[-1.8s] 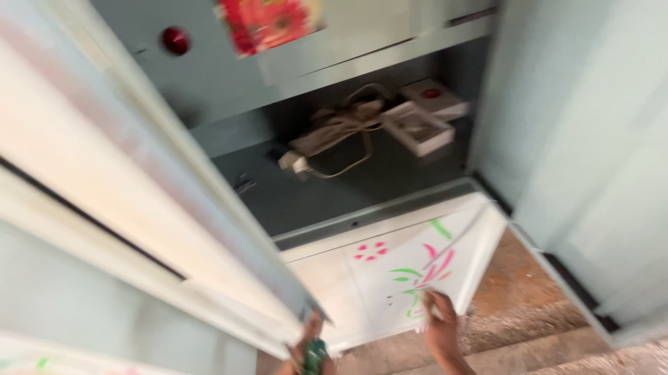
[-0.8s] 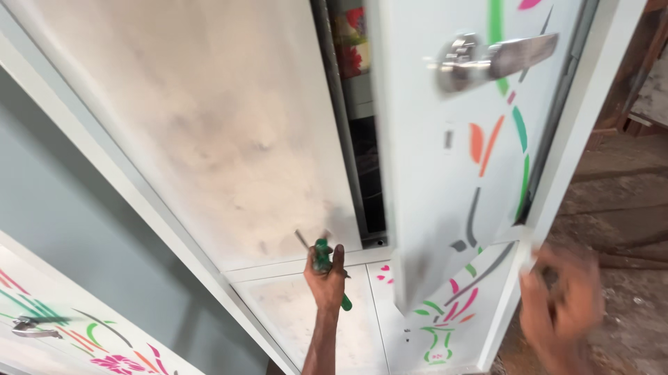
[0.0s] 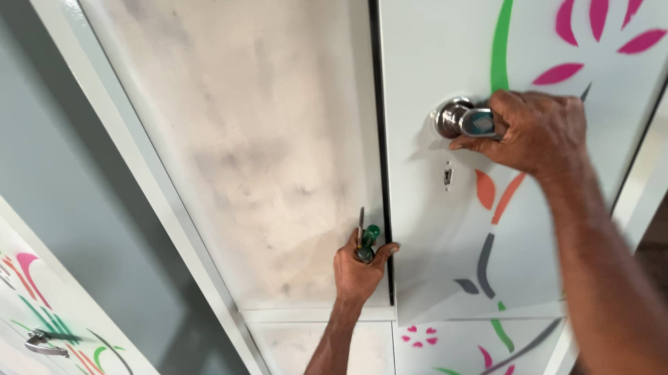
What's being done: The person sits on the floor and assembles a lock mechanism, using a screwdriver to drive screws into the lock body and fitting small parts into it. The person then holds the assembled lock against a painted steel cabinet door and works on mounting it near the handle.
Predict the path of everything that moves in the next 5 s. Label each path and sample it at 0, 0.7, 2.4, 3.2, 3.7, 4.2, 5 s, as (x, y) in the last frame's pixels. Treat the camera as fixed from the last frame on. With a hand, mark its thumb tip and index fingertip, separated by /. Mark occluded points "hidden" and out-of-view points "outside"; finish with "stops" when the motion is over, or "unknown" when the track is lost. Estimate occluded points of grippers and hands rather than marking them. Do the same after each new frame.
short dark green screwdriver: (365, 246) (382, 220) outside outside outside outside outside
green screwdriver with yellow shaft: (361, 234) (381, 202) outside outside outside outside outside
green nut driver with steel shaft: (372, 236) (371, 231) outside outside outside outside outside
left hand: (396, 245)/(374, 246) (396, 212)/(377, 221) outside outside outside outside outside
right hand: (452, 149)/(498, 124) (487, 116)/(491, 139) outside/(374, 370) outside outside outside outside

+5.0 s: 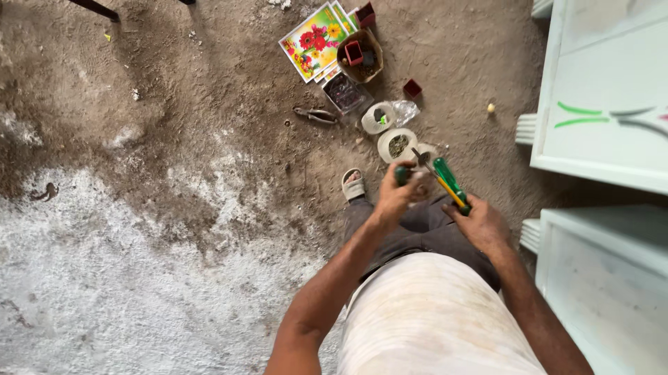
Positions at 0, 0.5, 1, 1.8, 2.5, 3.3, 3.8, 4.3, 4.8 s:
short dark green screwdriver: (402, 175) (394, 209) (492, 230) (601, 184) (422, 182) (369, 157) (375, 155) (380, 153) (386, 151)
green screwdriver with yellow shaft: (447, 187) (517, 153) (528, 139) (559, 70) (413, 53) (403, 70) stops
green nut driver with steel shaft: (450, 179) (515, 147) (521, 137) (538, 89) (408, 52) (392, 67) stops
wide plastic jar of washers: (397, 146) (397, 146) (397, 146) (397, 146) (397, 146) (385, 147) (374, 160) (362, 173) (351, 187)
tall ribbed plastic jar: (378, 118) (378, 118) (378, 118) (378, 118) (378, 118) (372, 115) (353, 115) (362, 151) (353, 147)
left hand: (427, 175)/(418, 163) (408, 206)/(404, 205) (500, 232)/(489, 224) (626, 180)/(602, 177) (422, 174)/(415, 178) (376, 160)/(372, 161) unknown
right hand: (443, 210)/(458, 210) (514, 177)/(534, 172) (542, 155)/(560, 147) (592, 63)/(599, 57) (421, 57)/(422, 40) (367, 96)/(355, 90) (351, 95)/(342, 94) (380, 130)/(375, 132) (435, 139)/(432, 153)

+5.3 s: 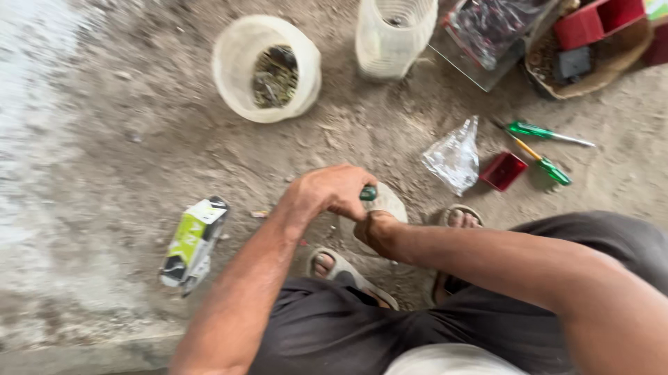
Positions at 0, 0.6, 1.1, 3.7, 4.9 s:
short dark green screwdriver: (367, 193) (373, 193) (281, 149) (354, 45) (388, 193)
small plastic jar of screws: (380, 208) (372, 216) (300, 167) (292, 168) (292, 168)
oval chrome keyhole plate: hidden (366, 128) (368, 97) hidden (400, 174)
small clear plastic bag: (455, 158) (455, 158) (455, 158) (455, 158) (450, 223)
left hand: (355, 217)/(367, 200) (361, 192)/(365, 187) (269, 162)/(274, 155) (373, 62)/(349, 42) (398, 182)/(395, 181)
right hand: (382, 238)/(362, 233) (376, 129)/(363, 129) (391, 85)/(363, 92) (436, 131)/(435, 116) (435, 209)/(425, 205)

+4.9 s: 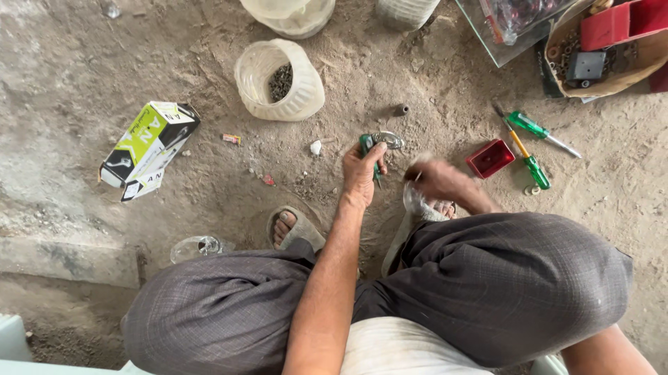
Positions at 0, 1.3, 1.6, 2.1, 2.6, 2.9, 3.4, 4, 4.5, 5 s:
short dark green screwdriver: (371, 156) (464, 135) (455, 117) (445, 117) (440, 119) (437, 120) (436, 121) (427, 119) (419, 114) (421, 118)
oval chrome keyhole plate: (387, 140) (401, 134) (407, 131) (406, 131) (407, 130) (408, 130) (409, 130) (410, 129) (409, 128) hidden
small clear plastic bag: (423, 200) (420, 162) stops
left hand: (384, 147)/(381, 146) (401, 142)/(401, 133) (405, 133)/(407, 126) (404, 132)/(407, 128) (405, 131)/(407, 126) (406, 131)/(408, 127) (407, 130)/(408, 126) (407, 128)/(410, 125) (409, 126)/(398, 103) (418, 126)/(430, 96)
right hand: (411, 187)/(403, 182) (454, 143)/(462, 134) (454, 117)/(470, 102) (439, 121)/(456, 111) (436, 124)/(454, 115) (436, 124)/(452, 116) (432, 127)/(447, 119) (425, 126)/(435, 119) (421, 124)/(430, 115) (417, 127)/(427, 104)

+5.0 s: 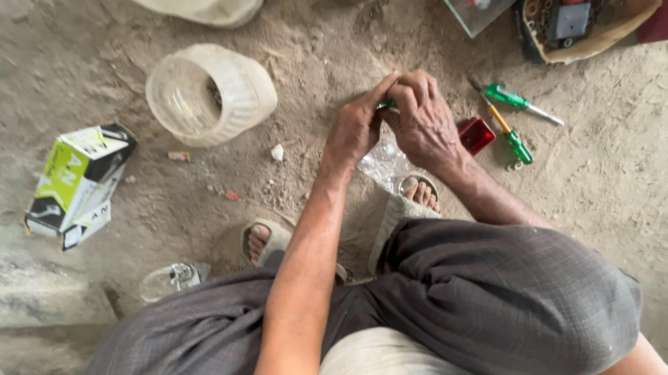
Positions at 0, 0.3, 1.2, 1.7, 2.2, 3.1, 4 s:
short dark green screwdriver: (387, 103) (377, 110) (387, 120) (388, 114) (377, 90) (384, 86) (384, 86)
metal pliers: hidden hidden hidden outside outside (416, 96) (473, 104)
left hand: (386, 110)/(395, 76) (380, 106)/(389, 88) (375, 114)/(393, 109) (365, 117)/(392, 96) (372, 90)/(388, 77) (377, 82)/(387, 81) (379, 84)/(394, 72)
right hand: (384, 116)/(392, 91) (373, 125)/(382, 96) unknown

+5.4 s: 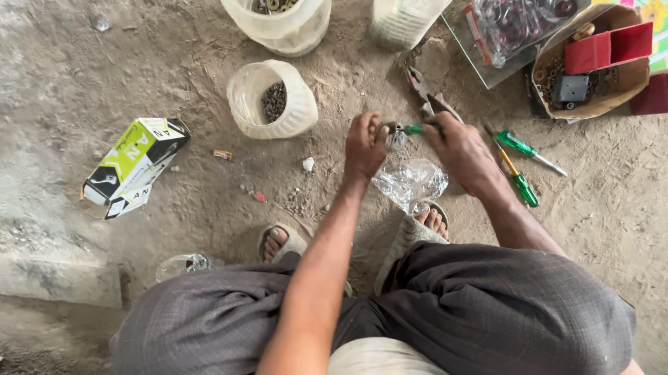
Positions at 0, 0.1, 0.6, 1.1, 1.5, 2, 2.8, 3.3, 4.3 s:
short dark green screwdriver: (417, 129) (427, 131) (435, 147) (436, 153) (434, 145) (427, 138) (422, 119) (415, 127) (400, 127)
oval chrome keyhole plate: (398, 141) (397, 139) (378, 136) (378, 151) (391, 134) (389, 134) (400, 136) (397, 137) hidden
left hand: (386, 128)/(383, 119) (383, 131)/(382, 124) (386, 141)/(361, 138) (383, 146)/(378, 149) (390, 141)/(383, 134) (388, 142)/(384, 134) (398, 145)/(395, 140) (396, 145)/(392, 139) (391, 127)/(407, 112)
right hand: (427, 130)/(429, 127) (440, 132)/(440, 129) (438, 157)/(444, 151) (442, 159)/(446, 152) (445, 151)/(444, 145) (431, 146)/(437, 137) (418, 125)/(423, 119) (412, 134)/(419, 128) (431, 137)/(439, 105)

